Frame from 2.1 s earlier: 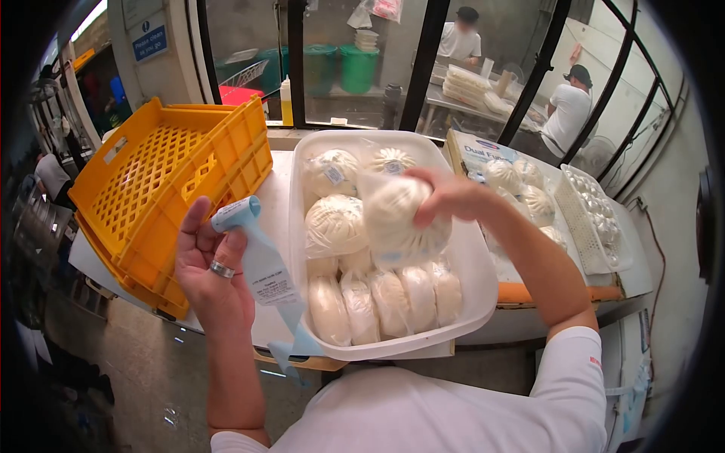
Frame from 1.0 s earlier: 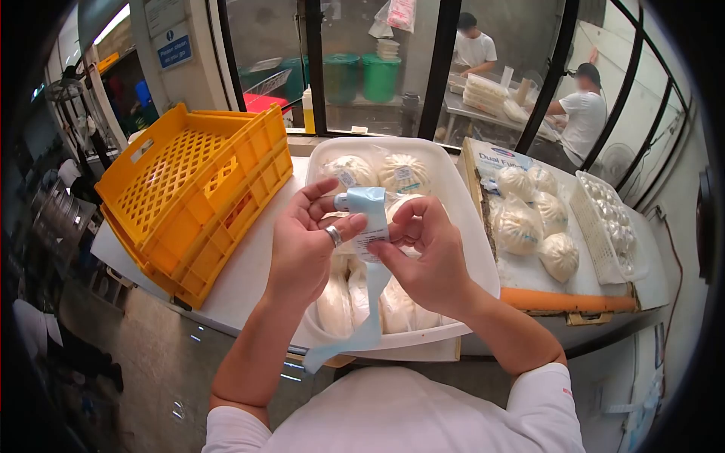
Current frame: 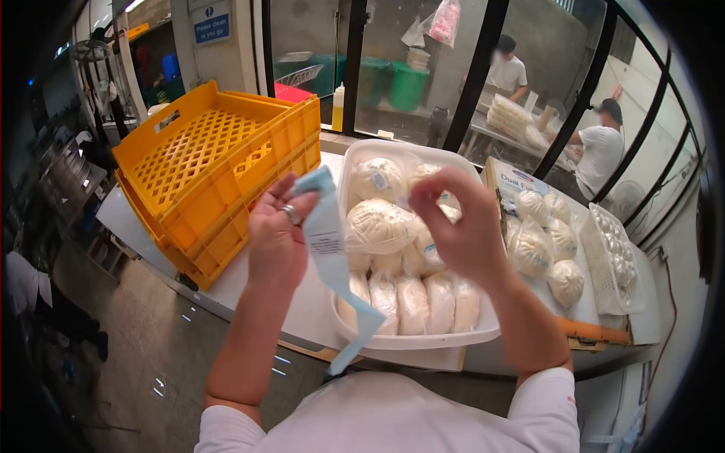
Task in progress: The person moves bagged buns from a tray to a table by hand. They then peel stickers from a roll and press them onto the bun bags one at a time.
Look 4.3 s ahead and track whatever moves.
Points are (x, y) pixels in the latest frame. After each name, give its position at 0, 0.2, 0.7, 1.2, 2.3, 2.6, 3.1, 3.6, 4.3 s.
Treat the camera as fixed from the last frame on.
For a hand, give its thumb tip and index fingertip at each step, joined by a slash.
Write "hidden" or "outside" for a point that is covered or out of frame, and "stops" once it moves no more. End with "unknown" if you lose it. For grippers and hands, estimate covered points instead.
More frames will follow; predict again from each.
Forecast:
sticker roll with blue backing strip: (313, 183) (291, 187) (333, 187) (403, 204) (356, 193) (314, 188) (307, 207) (398, 230) (384, 182)
white printed sticker: (408, 205) (380, 213) hidden hidden (381, 218) stops
white printed sticker: hidden hidden hidden (413, 235) (476, 209) (449, 223) stops
left hand: (311, 195)/(295, 175) (287, 201)/(270, 179) (334, 201)/(310, 175) (398, 215)/(377, 185) (355, 203)/(337, 180) (312, 199)/(294, 177) (308, 222)/(285, 190) (382, 253)/(358, 203) (376, 208)/(348, 150)
right hand: (415, 204)/(413, 195) (381, 208)/(384, 206) (374, 221)/(370, 212) (411, 248)/(428, 220) (476, 209)/(482, 203) (449, 223)/(449, 221) (453, 201)/(458, 196) (408, 241)/(411, 216) (470, 207)/(447, 193)

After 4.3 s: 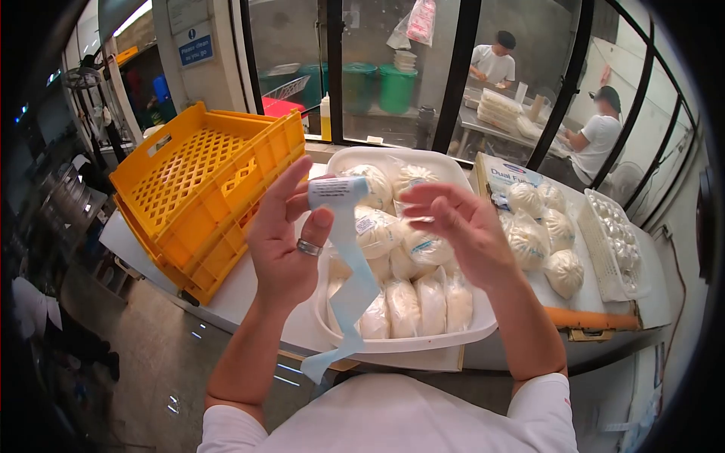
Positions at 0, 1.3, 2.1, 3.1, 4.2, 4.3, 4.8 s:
sticker roll with blue backing strip: (338, 190) (313, 188) (357, 237) (121, 207) (339, 204) (336, 207) (351, 218)
white printed sticker: hidden hidden (358, 244) (365, 235) (343, 300) stops
white printed sticker: hidden hidden hidden hidden (345, 267) (354, 263) (355, 255)
left hand: (330, 217)/(304, 163) (307, 193)/(271, 148) (342, 228)/(321, 196) (117, 225)/(124, 193) (321, 203)/(307, 185) (330, 212)/(316, 187) (347, 224)/(333, 201)
right hand: (430, 207)/(412, 195) (463, 196)/(475, 175) (363, 249)/(368, 233) (373, 230)/(371, 228) (349, 251)/(363, 228) (357, 247)/(370, 218) (360, 246)/(354, 228)

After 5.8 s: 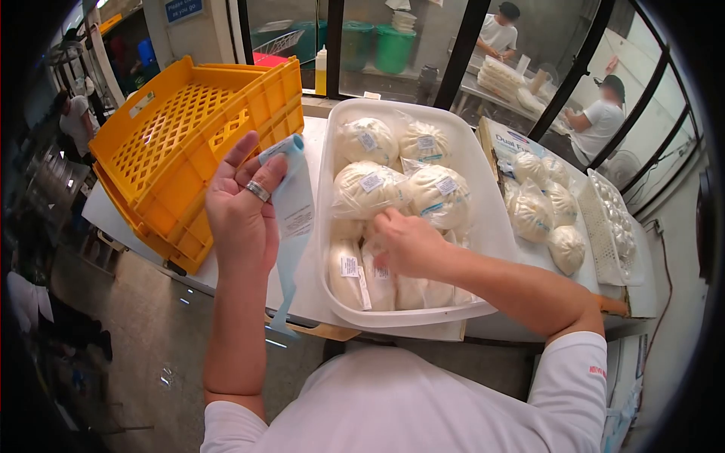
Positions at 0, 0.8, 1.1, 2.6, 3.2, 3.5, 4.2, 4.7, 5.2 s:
sticker roll with blue backing strip: (282, 149) (376, 166) (383, 171) (392, 169) (406, 183) (388, 168) (381, 172) (417, 187) (400, 176)
white printed sticker: hidden (380, 204) (384, 202) (415, 264) stops
white printed sticker: hidden hidden hidden (391, 216) (401, 217) (413, 228) (456, 264) stops
left hand: (276, 161)/(256, 137) (377, 177)/(351, 146) (379, 183)/(360, 154) (390, 180)/(360, 143) (401, 194)/(383, 167) (379, 171)/(362, 154) (384, 187)/(355, 153) (416, 216)/(378, 153) (400, 171)/(364, 128)
right hand: (381, 251)/(388, 243) (400, 208)/(407, 177) (403, 206)/(403, 190) (402, 218)/(405, 194) (418, 220)/(412, 206) (433, 230)/(432, 226) (445, 234)/(452, 216) (448, 216)/(445, 183) (482, 180)/(484, 156)

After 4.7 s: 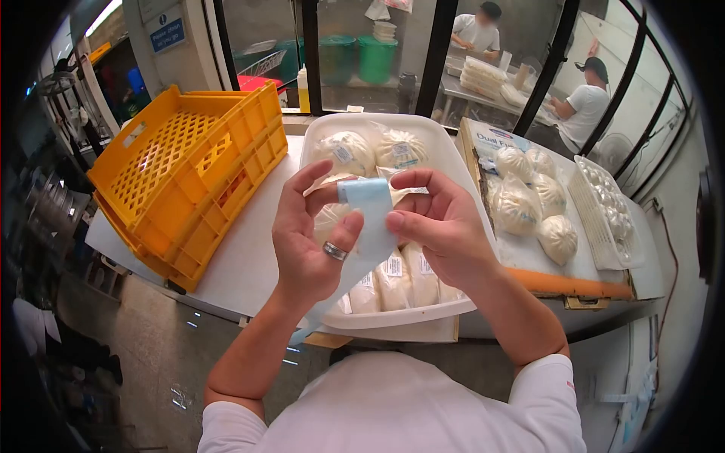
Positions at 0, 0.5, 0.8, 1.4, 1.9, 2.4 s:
sticker roll with blue backing strip: (364, 191) (346, 183) (363, 184) (373, 196) (378, 200) (309, 186)
white printed sticker: hidden (352, 207) (366, 201) (382, 206) (392, 207) (449, 206)
left hand: (364, 218)/(327, 164) (341, 178)/(313, 144) (351, 175)/(327, 150) (374, 187)/(362, 172) (385, 192)/(373, 180) (284, 179)/(285, 166)
right hand: (394, 215)/(395, 184) (426, 177)/(430, 154) (374, 215)/(400, 181) (396, 215)/(395, 204) (407, 216)/(406, 204) (460, 208)/(461, 205)

